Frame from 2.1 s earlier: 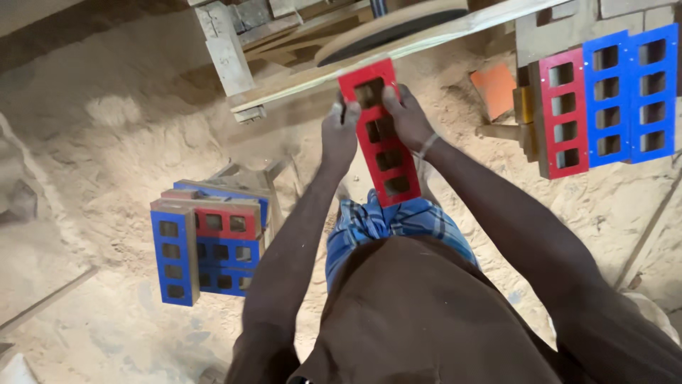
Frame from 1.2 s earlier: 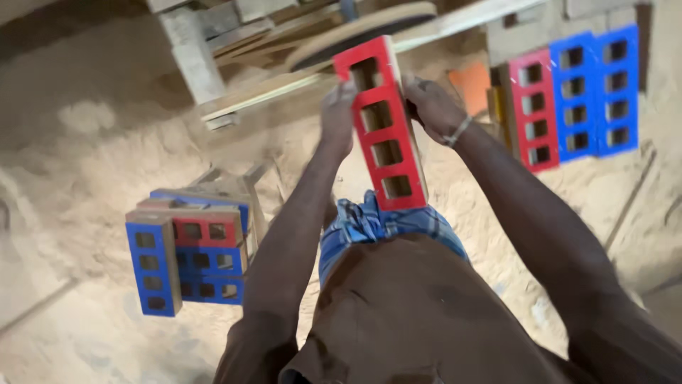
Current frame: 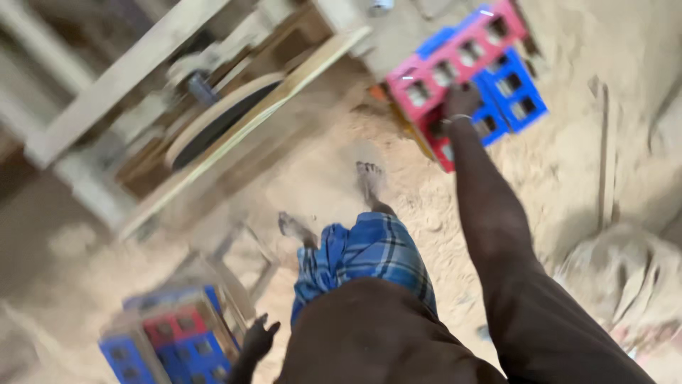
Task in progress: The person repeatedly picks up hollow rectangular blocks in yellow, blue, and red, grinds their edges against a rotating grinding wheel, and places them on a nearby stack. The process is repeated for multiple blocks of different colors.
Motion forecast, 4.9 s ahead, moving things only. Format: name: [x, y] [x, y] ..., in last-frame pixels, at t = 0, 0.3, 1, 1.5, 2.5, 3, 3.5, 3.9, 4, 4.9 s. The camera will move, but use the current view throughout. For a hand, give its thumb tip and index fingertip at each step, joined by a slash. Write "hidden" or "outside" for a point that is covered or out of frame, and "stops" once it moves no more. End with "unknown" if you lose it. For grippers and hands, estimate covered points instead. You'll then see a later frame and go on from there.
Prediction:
red four-hole block: [456, 62] [510, 109] stops
blue four-hole block: [130, 363] [130, 363] [135, 321] [231, 209] [251, 226] [238, 253] [249, 193] [273, 178] [291, 165] [255, 241]
left hand: [285, 314]/[268, 302] [204, 321]/[180, 325] [181, 314]/[124, 312] [201, 180]/[215, 179] [227, 181]/[234, 188] [213, 271]/[190, 262] [195, 229]/[207, 227] [224, 214]/[227, 212] [240, 201]/[244, 201] [227, 227]/[218, 212]
right hand: [507, 72]/[507, 86] [389, 182]/[398, 174] [256, 300]/[247, 266] [224, 161]/[232, 170] [238, 174]/[249, 182] [263, 231]/[278, 199] [307, 160]/[300, 164] [333, 144]/[326, 145] [355, 131]/[345, 129] [258, 218]/[268, 195]

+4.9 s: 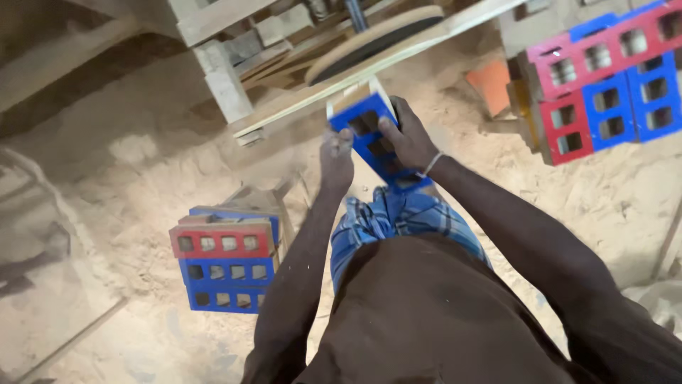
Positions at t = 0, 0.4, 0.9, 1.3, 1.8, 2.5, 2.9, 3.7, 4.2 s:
blue four-hole block: [377, 139] [346, 124] [365, 113] [390, 115] [345, 101] [397, 73] [428, 50] [632, 115] outside
left hand: [342, 126]/[330, 111] [322, 90]/[326, 96] [349, 73]/[345, 78] [371, 123]/[356, 93] [272, 153]/[278, 168] [317, 107]/[321, 109] [349, 84]/[350, 84] [475, 176]/[469, 144] [386, 246]/[364, 231]
right hand: [376, 118]/[381, 99] [349, 76]/[355, 92] [374, 59]/[376, 75] [407, 119]/[414, 74] [407, 69]/[386, 76] [467, 50]/[446, 52] [502, 18]/[482, 16] [601, 119]/[584, 112] [656, 70]/[679, 85]

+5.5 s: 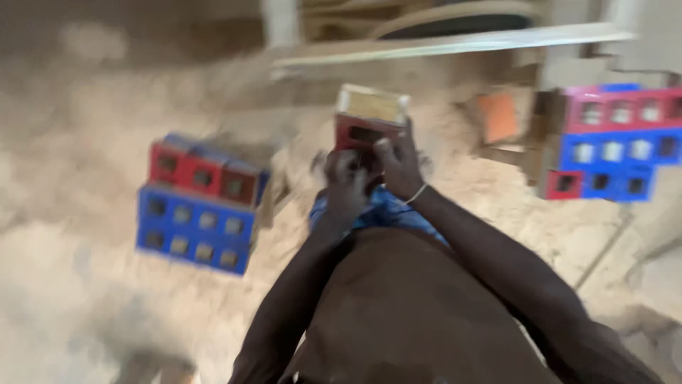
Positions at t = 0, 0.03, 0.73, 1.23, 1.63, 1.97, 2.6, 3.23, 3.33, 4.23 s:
red four-hole block: [368, 133] [371, 134] [400, 128] [415, 127] [418, 140] [366, 128] [364, 92] [434, 83] [448, 82] [404, 131]
left hand: [365, 171]/[355, 156] [371, 168]/[361, 153] [395, 65]/[390, 77] [409, 65]/[399, 78] [415, 129]/[408, 100] [327, 158]/[320, 143] [320, 91]/[322, 92] [378, 81]/[374, 84] [390, 80]/[384, 83] [421, 125]/[401, 112]
right hand: [384, 147]/[388, 118] [390, 139]/[393, 113] [427, 56]/[411, 75] [440, 58]/[423, 70] [454, 127]/[460, 94] [475, 114]/[463, 99] [466, 86]/[446, 82] [524, 75]/[508, 66] [538, 77]/[523, 68] [465, 128]/[455, 114]

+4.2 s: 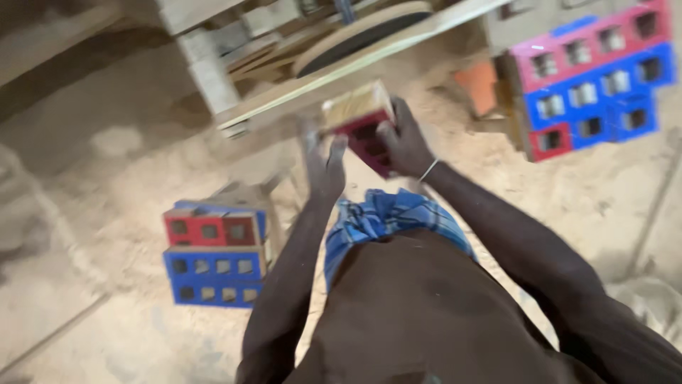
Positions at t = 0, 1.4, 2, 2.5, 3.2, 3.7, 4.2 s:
red four-hole block: [364, 128] [388, 113] [340, 94] [379, 77] [411, 48] [447, 128] [400, 160]
left hand: [339, 132]/[323, 124] [356, 137]/[346, 109] [280, 126]/[284, 126] [313, 109]/[314, 113] [344, 79]/[347, 82] [400, 168]/[391, 143] [392, 181]/[366, 157]
right hand: [377, 122]/[374, 108] [403, 125]/[415, 80] [415, 57]/[394, 63] [452, 42]/[435, 45] [495, 13]/[472, 13] [506, 105]/[506, 86] [412, 166]/[426, 147]

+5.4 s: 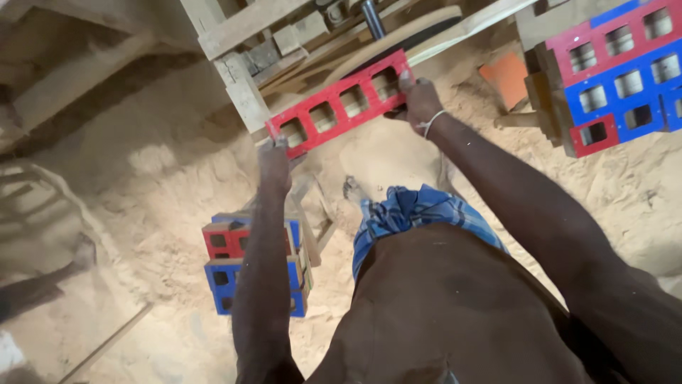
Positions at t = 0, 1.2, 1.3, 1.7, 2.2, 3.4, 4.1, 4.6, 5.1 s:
red four-hole block: [339, 107] [491, 150] [495, 160] [507, 183] [532, 186] [659, 115] stops
blue four-hole block: [228, 277] [228, 277] [228, 277] [228, 277] [228, 277] [207, 291] [171, 319] [302, 233] [365, 149]
left hand: [284, 135]/[289, 134] [472, 237]/[481, 231] [497, 248]/[508, 240] [591, 249]/[578, 231] [582, 255]/[579, 230] [264, 263]/[251, 273] [214, 288]/[219, 294] [331, 237]/[299, 223] [331, 109]/[339, 114]
right hand: [405, 72]/[398, 81] [538, 125]/[524, 109] [538, 134]/[519, 124] [527, 170]/[508, 167] [602, 197]/[566, 170] [447, 211]/[452, 178] [402, 232]/[404, 215] [350, 185]/[343, 171] [358, 84]/[360, 98]

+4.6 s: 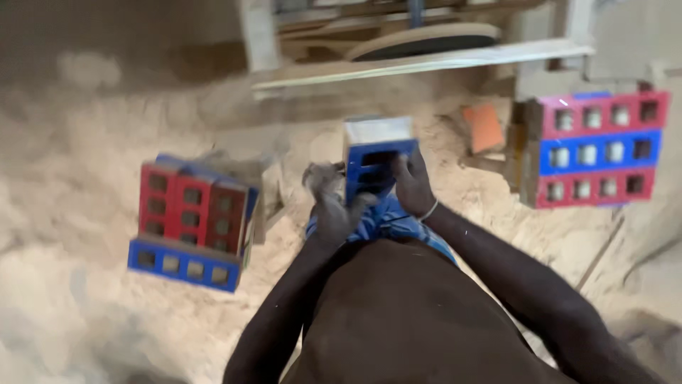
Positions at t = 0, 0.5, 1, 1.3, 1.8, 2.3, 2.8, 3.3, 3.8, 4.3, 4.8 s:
blue four-hole block: [376, 165] [403, 131] [409, 134] [424, 134] [444, 127] [370, 94] [421, 95] [483, 88] [418, 118] [412, 123] [442, 118]
left hand: [367, 190]/[345, 164] [389, 80]/[390, 88] [394, 78]/[391, 87] [408, 81]/[405, 90] [424, 138]/[416, 104] [320, 105]/[324, 111] [355, 105]/[350, 119] [414, 85]/[409, 93] [423, 111]/[419, 77] [399, 67]/[398, 76] [429, 63]/[422, 70]
right hand: [396, 150]/[387, 138] [425, 68]/[410, 84] [430, 73]/[415, 89] [443, 72]/[429, 87] [473, 149]/[502, 105] [477, 89]/[454, 89] [520, 82]/[497, 82] [567, 78]/[548, 72] [449, 122]/[459, 93] [435, 56]/[417, 74] [464, 51]/[443, 64]

